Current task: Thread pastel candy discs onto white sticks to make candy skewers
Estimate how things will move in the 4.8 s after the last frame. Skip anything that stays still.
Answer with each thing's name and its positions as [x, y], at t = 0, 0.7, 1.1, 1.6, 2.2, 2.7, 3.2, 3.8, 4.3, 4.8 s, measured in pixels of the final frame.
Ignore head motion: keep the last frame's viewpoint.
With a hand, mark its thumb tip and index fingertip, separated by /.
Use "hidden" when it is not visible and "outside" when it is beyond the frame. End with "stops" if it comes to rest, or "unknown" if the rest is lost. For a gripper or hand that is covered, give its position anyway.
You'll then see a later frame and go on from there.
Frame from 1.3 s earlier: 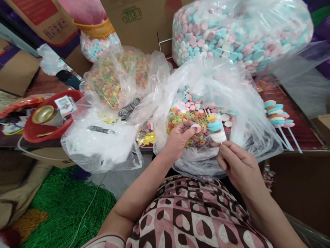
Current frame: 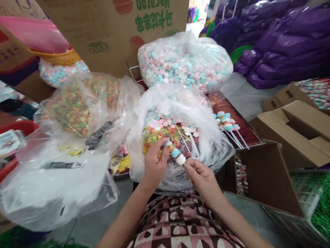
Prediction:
candy skewer with white and blue discs: [176, 154] [227, 124] stops
pink and blue candy disc pair: [168, 143] [220, 113] hidden hidden hidden hidden hidden hidden hidden hidden
white skewer stick: [183, 139] [183, 139] [183, 139] [177, 131] [181, 165] [196, 165] [195, 164] [185, 108] [172, 124] [178, 108]
open plastic bag of candy discs and rings: [178, 136] [178, 136] [178, 136] [178, 136] [178, 136] [181, 134] [180, 136] [171, 142] [176, 141] [176, 137]
left hand: [168, 146]/[169, 141] [166, 148]/[167, 140] [164, 151]/[169, 147] [165, 155]/[172, 150] [168, 145]/[170, 142] [160, 127]/[162, 128] [144, 124]/[145, 123] [153, 109]/[150, 99] [156, 120]/[154, 121] [163, 107]/[161, 111]
right hand: [183, 163]/[184, 169] [234, 131]/[228, 134] [189, 144]/[186, 142] [181, 137]/[177, 138] [178, 163]/[173, 162] [188, 150]/[186, 149] [188, 150]/[186, 149] [183, 108]/[181, 110] [173, 123]/[172, 126] [180, 110]/[177, 112]

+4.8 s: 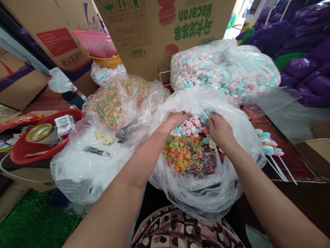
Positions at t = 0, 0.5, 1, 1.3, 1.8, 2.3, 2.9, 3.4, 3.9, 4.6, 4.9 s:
white skewer stick: [207, 116] [206, 124] [217, 157] [209, 149] [199, 149] [206, 149] [207, 145] [200, 172] [200, 173] [201, 176] [199, 175]
blue and white candy disc pair: hidden hidden hidden hidden [192, 151] [195, 156] [188, 154] [188, 154] [188, 156] [194, 164] [193, 163]
left hand: [190, 113]/[186, 117] [191, 133]/[189, 128] [183, 142]/[184, 136] [188, 143]/[188, 137] [195, 154]/[196, 147] [194, 153]/[195, 151] [193, 154]/[194, 150] [191, 157]/[190, 152] [193, 159]/[191, 151] [196, 169]/[198, 162] [196, 168]/[199, 161]
right hand: [209, 119]/[205, 120] [209, 128]/[205, 130] [214, 158]/[210, 159] [204, 150]/[202, 151] [194, 150]/[196, 153] [197, 155]/[201, 157] [201, 153]/[200, 150] [202, 183]/[193, 179] [202, 184]/[196, 183] [199, 176]/[196, 184] [198, 178]/[201, 191]

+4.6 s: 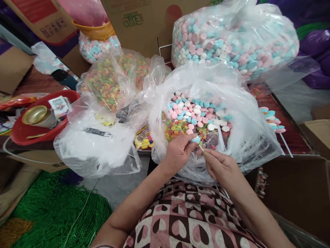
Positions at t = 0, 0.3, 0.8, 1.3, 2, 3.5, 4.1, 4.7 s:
white skewer stick: [203, 149] [200, 149] [213, 141] [196, 146] [192, 146] [218, 136] [218, 136] [212, 126]
blue and white candy disc pair: [195, 139] [195, 139] [213, 142] [196, 147] [194, 148] [218, 140] [218, 138] [212, 126]
small colorful cereal rings: hidden hidden hidden [172, 127] [179, 128] [218, 134] [217, 133] [211, 121]
left hand: [198, 143]/[200, 138] [198, 142]/[200, 137] [177, 131]/[179, 128] [175, 127]/[175, 127] [181, 126]/[177, 127] [190, 130]/[189, 131] [191, 129]/[191, 128] [195, 131]/[196, 130]
right hand: [200, 149]/[197, 158] [199, 152]/[202, 163] [215, 145]/[209, 151] [198, 153]/[193, 158] [197, 155]/[192, 159] [216, 144]/[211, 152] [213, 142]/[213, 151] [206, 133]/[205, 136]

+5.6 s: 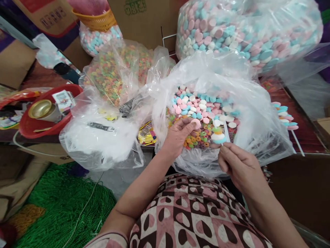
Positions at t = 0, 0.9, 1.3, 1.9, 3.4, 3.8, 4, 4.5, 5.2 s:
white skewer stick: [219, 136] [218, 143] [220, 125] [216, 125] [213, 148] [212, 143] [214, 140] [225, 139] [220, 139]
blue and white candy disc pair: [219, 138] [220, 147] [220, 128] [216, 128] [216, 151] [213, 147] [215, 143] [226, 142] [221, 143]
small colorful cereal rings: [218, 132] [218, 140] [219, 122] [215, 121] [211, 145] [211, 142] [214, 138] [225, 136] [220, 137]
pink candy disc pair: [195, 124] [192, 124] [209, 135] [206, 137] [197, 129] [210, 136] [212, 133] [225, 130] [219, 131]
left hand: [199, 121]/[196, 123] [199, 125]/[190, 121] [210, 134]/[205, 133] [207, 129]/[204, 133] [200, 133]/[201, 128] [206, 140]/[214, 131] [202, 137]/[210, 126] [186, 130]/[183, 129] [182, 131]/[180, 135]
right hand: [218, 145]/[209, 148] [218, 154]/[213, 158] [210, 136]/[210, 133] [209, 136]/[210, 137] [218, 157]/[210, 162] [211, 152]/[213, 164] [216, 146]/[215, 156] [223, 145]/[219, 150] [220, 148]/[214, 151]

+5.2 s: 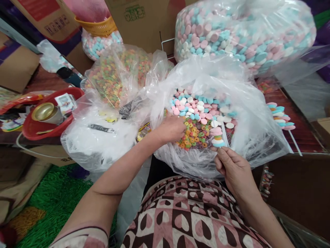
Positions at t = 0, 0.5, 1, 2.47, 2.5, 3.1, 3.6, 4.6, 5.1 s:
white skewer stick: [217, 139] [211, 140] [202, 143] [203, 142] [204, 143] [229, 130] [230, 133] [230, 134] [228, 135]
blue and white candy disc pair: [218, 143] [213, 144] [204, 148] [205, 147] [206, 147] [228, 135] [230, 139] [230, 141] [227, 141]
small colorful cereal rings: [217, 138] [211, 139] [202, 142] [203, 142] [204, 142] [229, 130] [230, 133] [231, 136] [228, 136]
pink candy disc pair: [216, 132] [209, 133] [199, 137] [201, 136] [202, 137] [229, 125] [231, 127] [231, 130] [228, 130]
small colorful cereal rings: hidden hidden [189, 124] [199, 130] [200, 130] [230, 118] [231, 121] [232, 123] [229, 124]
left hand: [181, 132]/[178, 136] [180, 132]/[178, 135] [193, 125]/[189, 126] [200, 122]/[203, 123] [201, 123]/[205, 124] [183, 115]/[182, 111] [204, 119]/[205, 119] [198, 121]/[203, 120] [197, 121]/[202, 121]
right hand: [217, 148]/[212, 152] [212, 149]/[207, 152] [204, 152]/[200, 158] [206, 151]/[201, 157] [206, 150]/[202, 157] [225, 139]/[218, 143] [227, 141]/[220, 145] [227, 144]/[219, 146] [226, 144]/[218, 147]

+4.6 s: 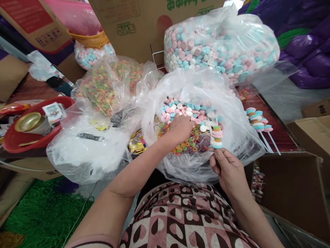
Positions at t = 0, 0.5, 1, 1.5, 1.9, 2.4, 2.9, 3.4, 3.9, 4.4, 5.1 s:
white skewer stick: [217, 138] [214, 139] [208, 127] [205, 128] [196, 147] [194, 150] [194, 150] [191, 144] [189, 146] [272, 113] [256, 120]
blue and white candy disc pair: [217, 145] [214, 145] [208, 133] [206, 134] [200, 155] [198, 155] [197, 155] [194, 151] [194, 155] [275, 120] [258, 125]
small colorful cereal rings: [217, 140] [214, 140] [208, 128] [206, 129] [198, 149] [195, 150] [194, 150] [192, 146] [192, 149] hidden hidden
pink candy disc pair: [217, 134] [214, 135] [207, 122] [205, 123] [195, 143] [192, 145] [192, 144] [190, 141] [189, 144] [271, 109] hidden
small colorful cereal rings: [217, 128] [214, 129] [207, 116] [204, 117] [192, 136] [189, 140] [189, 139] [188, 137] [186, 140] hidden hidden
blue and pink candy disc pair: hidden hidden [198, 137] [198, 139] [185, 131] [183, 129] [186, 132] [186, 132] [184, 135] [267, 100] [249, 111]
left hand: [188, 126]/[193, 126] [187, 126]/[192, 126] [200, 137]/[193, 135] [201, 141]/[202, 138] [185, 129]/[187, 127] [183, 129]/[184, 124] [184, 135]/[188, 128] [181, 130]/[182, 123] [181, 131]/[183, 129] [176, 129]/[178, 127] [183, 136]/[184, 134]
right hand: [214, 148]/[208, 150] [213, 148]/[207, 152] [199, 142]/[200, 135] [197, 141]/[199, 141] [201, 160]/[198, 167] [199, 162]/[193, 164] [196, 162]/[191, 165] [194, 157]/[191, 161] [196, 156]/[196, 167] [273, 125]/[267, 138] [210, 133]/[210, 132]

